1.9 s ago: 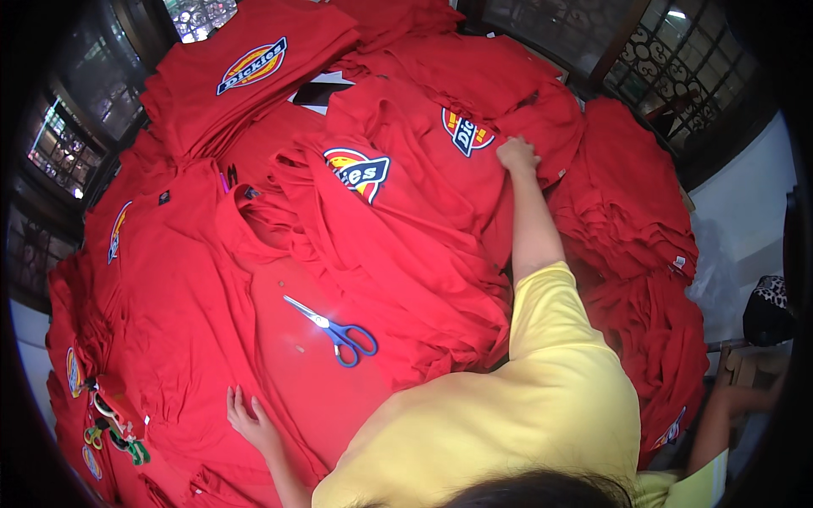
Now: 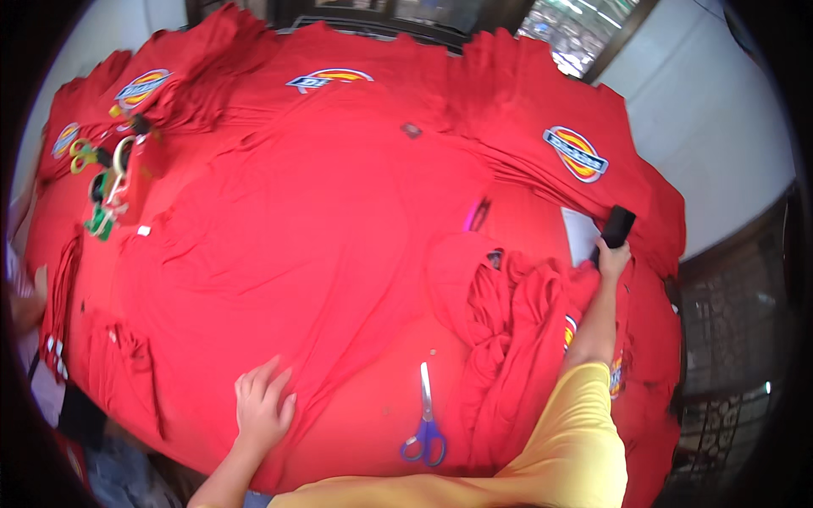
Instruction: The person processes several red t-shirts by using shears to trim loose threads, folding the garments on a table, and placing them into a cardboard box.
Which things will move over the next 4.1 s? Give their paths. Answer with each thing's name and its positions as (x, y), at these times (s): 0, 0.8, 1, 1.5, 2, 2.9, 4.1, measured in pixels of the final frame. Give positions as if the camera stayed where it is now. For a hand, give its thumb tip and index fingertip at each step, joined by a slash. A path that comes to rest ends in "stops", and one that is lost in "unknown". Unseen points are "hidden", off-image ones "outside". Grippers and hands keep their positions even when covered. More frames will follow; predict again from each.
black smartphone: (617, 226) (624, 234) (620, 232) (618, 230) (604, 226) (587, 232) (587, 232)
red sleeveless t-shirt: (299, 254) (299, 254) (299, 254) (299, 254) (299, 254) (299, 254) (263, 295)
right hand: (593, 241)/(616, 238) (600, 237)/(628, 254) (597, 238)/(629, 250) (595, 239)/(628, 248) (588, 245)/(620, 240) (443, 304)/(442, 279) (293, 338)/(298, 301)

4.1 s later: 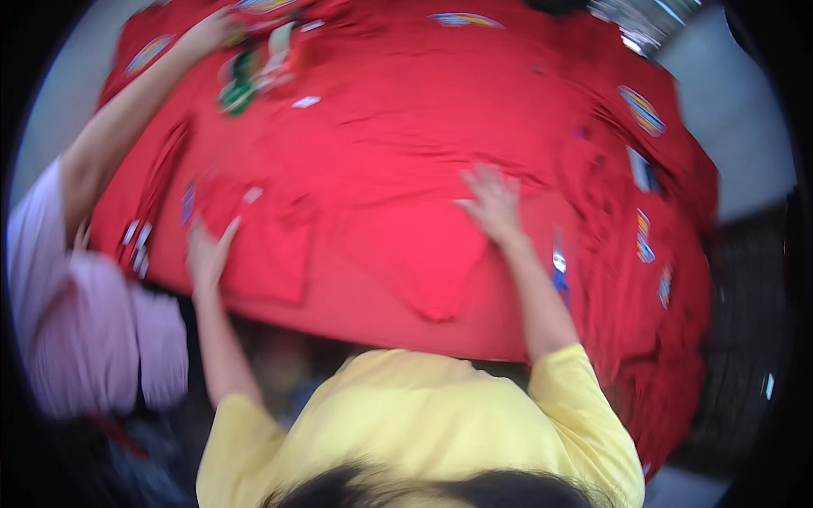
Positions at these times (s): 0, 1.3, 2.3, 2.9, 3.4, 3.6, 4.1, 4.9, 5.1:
small red fabric piece: (260, 241) (566, 260) (630, 164) stops
red sleeveless t-shirt: (426, 171) (431, 146) stops
left hand: (237, 222)/(197, 210) (494, 281)/(497, 260) (423, 250)/(428, 234) (438, 272)/(442, 268) (432, 266)/(437, 263) (432, 268)/(438, 264) (432, 268)/(438, 264) (148, 141)/(148, 119) (87, 234)/(85, 230)
right hand: (460, 202)/(469, 173) (563, 281)/(564, 256) (704, 273)/(726, 287) outside outside outside outside (650, 481)/(647, 468) (664, 466)/(658, 455)

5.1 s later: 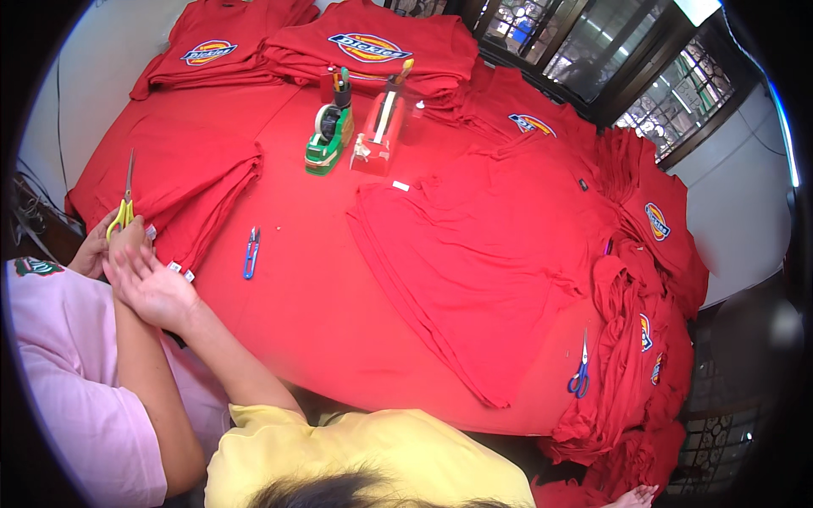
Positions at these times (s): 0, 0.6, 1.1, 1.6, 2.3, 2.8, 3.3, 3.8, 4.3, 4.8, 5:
cardboard box with fragile sticker: hidden hidden hidden hidden (692, 376) (685, 385) (692, 378) (695, 402) (686, 407) (668, 407) (676, 402)
left hand: (116, 270)/(109, 256) (430, 259)/(434, 256) (455, 280)/(454, 276) (449, 280)/(450, 274) (479, 296)/(466, 283) (452, 292)/(427, 263) (429, 289)/(404, 261) (463, 295)/(435, 272) (649, 376)/(682, 362) (695, 360)/(683, 356) (715, 333)/(701, 335)
right hand: (657, 505)/(652, 497) outside unknown

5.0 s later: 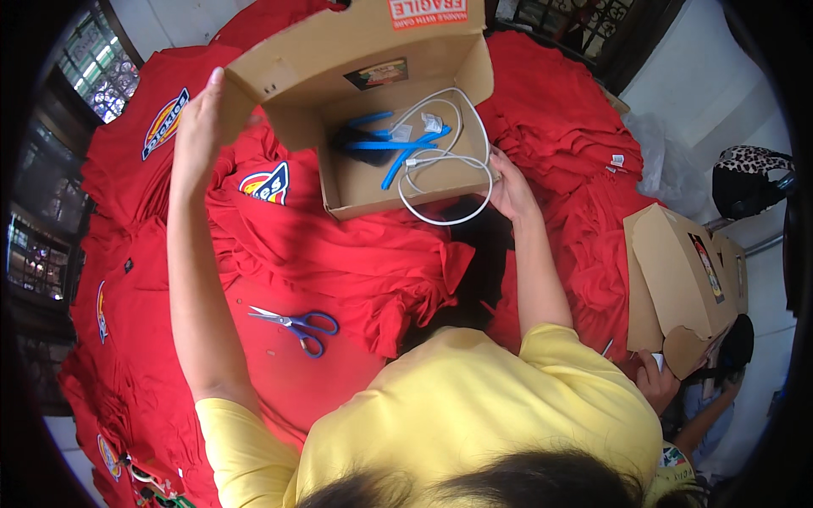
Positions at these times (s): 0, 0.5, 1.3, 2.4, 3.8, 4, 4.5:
cardboard box with fragile sticker: (387, 127) (426, 114) (534, 130) (438, 30) (304, 123) stops
red sleeveless t-shirt: (150, 362) (150, 362) (150, 362) (150, 362) (225, 385) (235, 390) (227, 364)
left hand: (221, 70)/(247, 84) outside outside (288, 219)/(283, 166) (289, 465)/(301, 479) (293, 468)/(302, 476) (252, 471)/(247, 460)
right hand: (495, 154)/(479, 143) (521, 154)/(504, 142) (617, 189)/(596, 173) (516, 41)/(501, 39) (316, 191)/(309, 191) (319, 330)/(307, 319) (314, 337)/(311, 313)

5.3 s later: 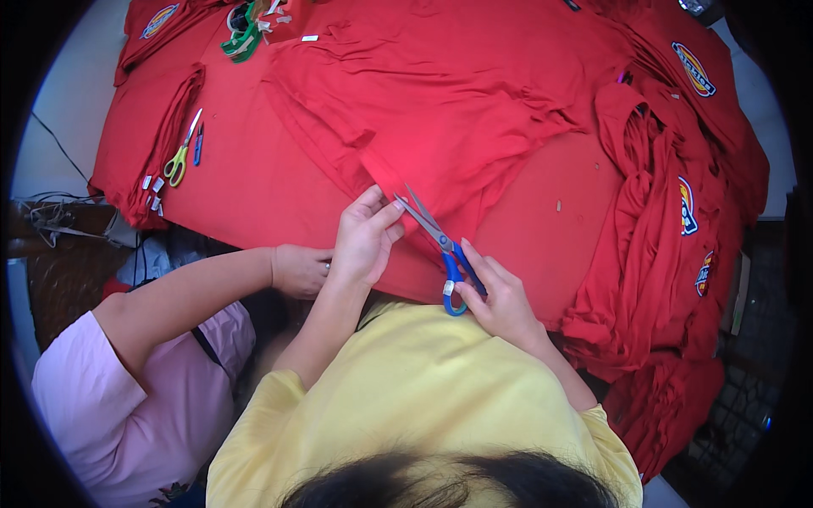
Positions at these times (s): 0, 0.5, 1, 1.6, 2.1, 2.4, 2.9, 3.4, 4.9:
blue-handled shears: (446, 248) (445, 242) (444, 239) (445, 229) (444, 218) (444, 220) (439, 217) (432, 213) (464, 173)
red sleeveless t-shirt: (445, 95) (450, 88) (455, 81) (456, 73) (459, 64) (458, 63) (459, 54) (467, 46) (451, 101)
left hand: (400, 202)/(402, 179) (412, 212)/(408, 182) (419, 221)/(403, 180) (421, 212)/(410, 169) (422, 204)/(412, 160) (404, 184)/(392, 147) (393, 180)/(381, 142) (380, 170)/(373, 132) (421, 206)/(422, 198)
right hand: (460, 288)/(467, 242) (459, 280)/(459, 237) (460, 275)/(459, 231) (462, 265)/(459, 225) (459, 258)/(459, 212) (462, 260)/(459, 221) (460, 258)/(455, 214) (454, 255)/(449, 207) (450, 215)/(467, 165)

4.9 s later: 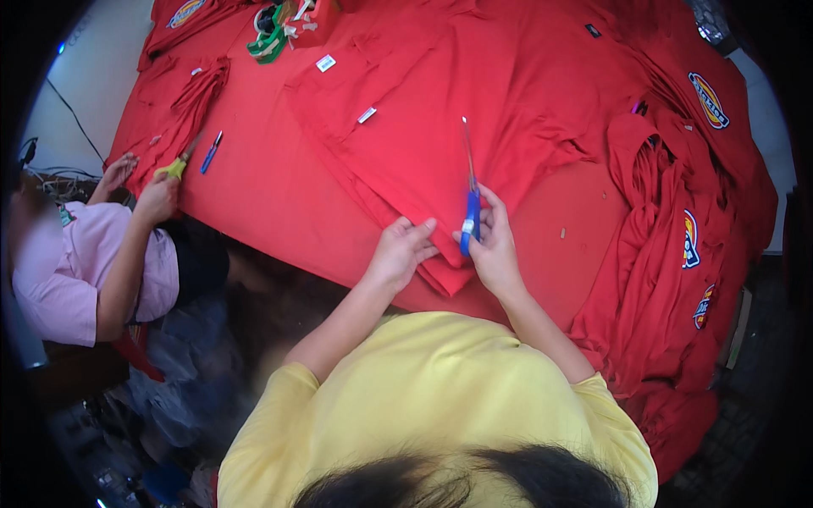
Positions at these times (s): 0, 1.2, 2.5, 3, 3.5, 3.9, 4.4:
blue-handled shears: (473, 194) (419, 210) outside (723, 41) (507, 251) (608, 254) (608, 223)
red sleeveless t-shirt: (464, 127) (482, 119) (310, 97) hidden hidden hidden hidden
red sleeveless t-shirt: (333, 91) (333, 91) (333, 91) (422, 118) (442, 127) (444, 136) (444, 136)
left hand: (429, 223)/(431, 214) (379, 183)/(380, 164) (47, 151)/(57, 128) (408, 253)/(417, 238) (435, 289)/(454, 264) (294, 146)/(270, 117) (287, 267)/(264, 244)
right hand: (456, 233)/(477, 187) (435, 244)/(434, 196) outside unknown

